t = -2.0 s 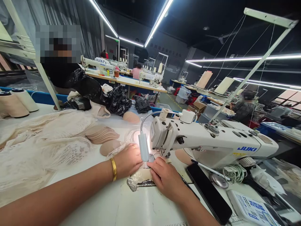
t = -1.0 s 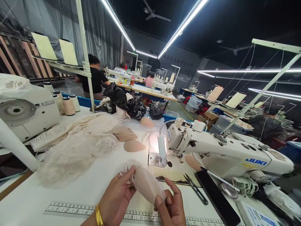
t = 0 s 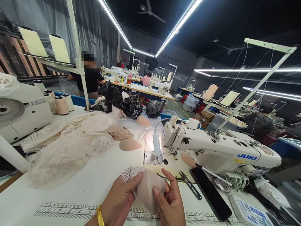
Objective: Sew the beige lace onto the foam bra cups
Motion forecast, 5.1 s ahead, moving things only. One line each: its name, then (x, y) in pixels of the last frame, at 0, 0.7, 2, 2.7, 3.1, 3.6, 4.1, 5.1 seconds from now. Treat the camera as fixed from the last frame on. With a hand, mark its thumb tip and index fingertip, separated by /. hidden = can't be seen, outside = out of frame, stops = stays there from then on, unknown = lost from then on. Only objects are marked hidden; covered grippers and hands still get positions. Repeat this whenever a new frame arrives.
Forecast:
lace-covered foam bra cup: (148, 188) (144, 180) (156, 174) (155, 174) (154, 167) (156, 163) (159, 161) (158, 163)
left hand: (144, 169)/(148, 165) (145, 164)/(147, 164) (147, 173)/(144, 176) (146, 172)/(146, 176) unknown
right hand: (157, 186)/(161, 169) (169, 172)/(164, 171) (164, 164)/(157, 167) (167, 167)/(158, 165) (167, 167)/(158, 166) (165, 171)/(159, 176) (171, 161)/(164, 158) (167, 167)/(163, 170)

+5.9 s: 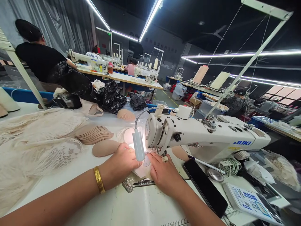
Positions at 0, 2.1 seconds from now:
right hand: (153, 166)/(145, 156) (157, 162)/(153, 162)

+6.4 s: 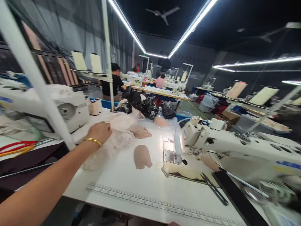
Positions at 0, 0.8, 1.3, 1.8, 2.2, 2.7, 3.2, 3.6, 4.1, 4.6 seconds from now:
beige lace piece: (112, 133) (102, 103) (163, 172) (154, 171) (157, 183) (159, 181) (161, 188) (164, 182) (166, 181) (168, 187)
beige lace piece: hidden (99, 126) (143, 194) (124, 146) (120, 144) stops
beige foam bra cup: hidden hidden hidden hidden hidden hidden hidden hidden (142, 143) (164, 194)
flat stack of beige foam pieces: (142, 157) (142, 157) (142, 157) (142, 157) (142, 157) (142, 157) (142, 157) (144, 150) (147, 143) (144, 142)
black thread snips: (214, 189) (200, 182) (168, 183) (198, 181) (215, 186) stops
left hand: (110, 129)/(107, 133) (101, 82)/(99, 81) (156, 178)/(160, 162) (126, 135)/(127, 126) (155, 169)/(153, 177) (163, 165)/(152, 169) (161, 170)/(152, 176) (138, 151)/(147, 150) (144, 146)/(141, 152) (176, 170)/(167, 174)

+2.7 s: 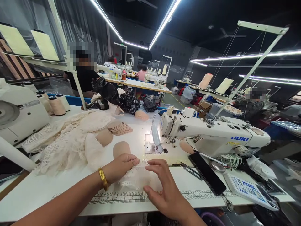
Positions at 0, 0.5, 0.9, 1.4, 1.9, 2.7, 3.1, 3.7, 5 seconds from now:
beige lace piece: (137, 178) (140, 184) (144, 176) (147, 175) (147, 182) (146, 158) (149, 154) (153, 154) (152, 155)
beige foam bra cup: hidden hidden hidden (123, 141) (143, 189) (145, 157) (149, 155) (153, 155) (152, 155)
flat stack of beige foam pieces: (122, 151) (122, 151) (124, 148) (128, 141) (123, 141) stops
left hand: (143, 160)/(132, 167) (142, 166)/(132, 174) (118, 150)/(129, 148) (126, 144)/(123, 151) (154, 163)/(146, 169) (138, 153)/(135, 156) (141, 158)/(146, 163) (147, 156)/(145, 160) (146, 153)/(146, 159)
right hand: (147, 184)/(145, 168) (154, 166)/(154, 171) (152, 155)/(155, 161) (152, 154)/(154, 158) (151, 153)/(154, 161) (156, 159)/(153, 157) (154, 157)/(153, 160) (162, 158)/(155, 158) (161, 161)/(153, 161)

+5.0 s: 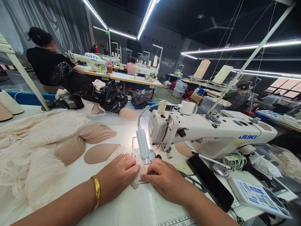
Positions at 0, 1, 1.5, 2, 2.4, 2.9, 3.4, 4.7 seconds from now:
beige lace piece: (140, 171) (143, 166) (142, 164) (144, 162) (141, 163) (141, 173) (119, 215) (121, 202)
beige foam bra cup: (140, 169) (144, 162) (143, 161) (145, 160) (142, 160) (141, 175) outside (134, 213)
left hand: (132, 169)/(132, 177) (143, 160)/(145, 162) (141, 156)/(142, 161) (141, 159)/(143, 163) (141, 154)/(142, 158) (130, 186)/(143, 183) outside/(133, 197) (119, 198)/(126, 180)
right hand: (153, 177)/(142, 179) (154, 167)/(147, 163) (154, 168)/(147, 164) (155, 170)/(147, 169) (153, 168)/(145, 164) (141, 172)/(143, 159) outside/(134, 198) (147, 213)/(156, 174)

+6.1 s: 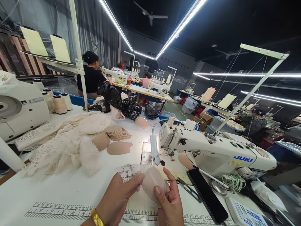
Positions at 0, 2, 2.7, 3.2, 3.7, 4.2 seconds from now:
beige lace piece: (138, 175) (154, 182) (155, 182) (153, 175) (153, 171) (153, 168)
beige foam bra cup: (153, 183) (154, 169) (154, 171) (153, 165) (155, 161) (154, 159)
left hand: (145, 170)/(141, 178) (143, 179)/(150, 181) (136, 178)/(147, 183) unknown
right hand: (158, 185)/(163, 167) (162, 167)/(154, 168) (163, 165)/(155, 164) (164, 165)/(156, 162) (166, 168)/(157, 167) (169, 161)/(161, 159)

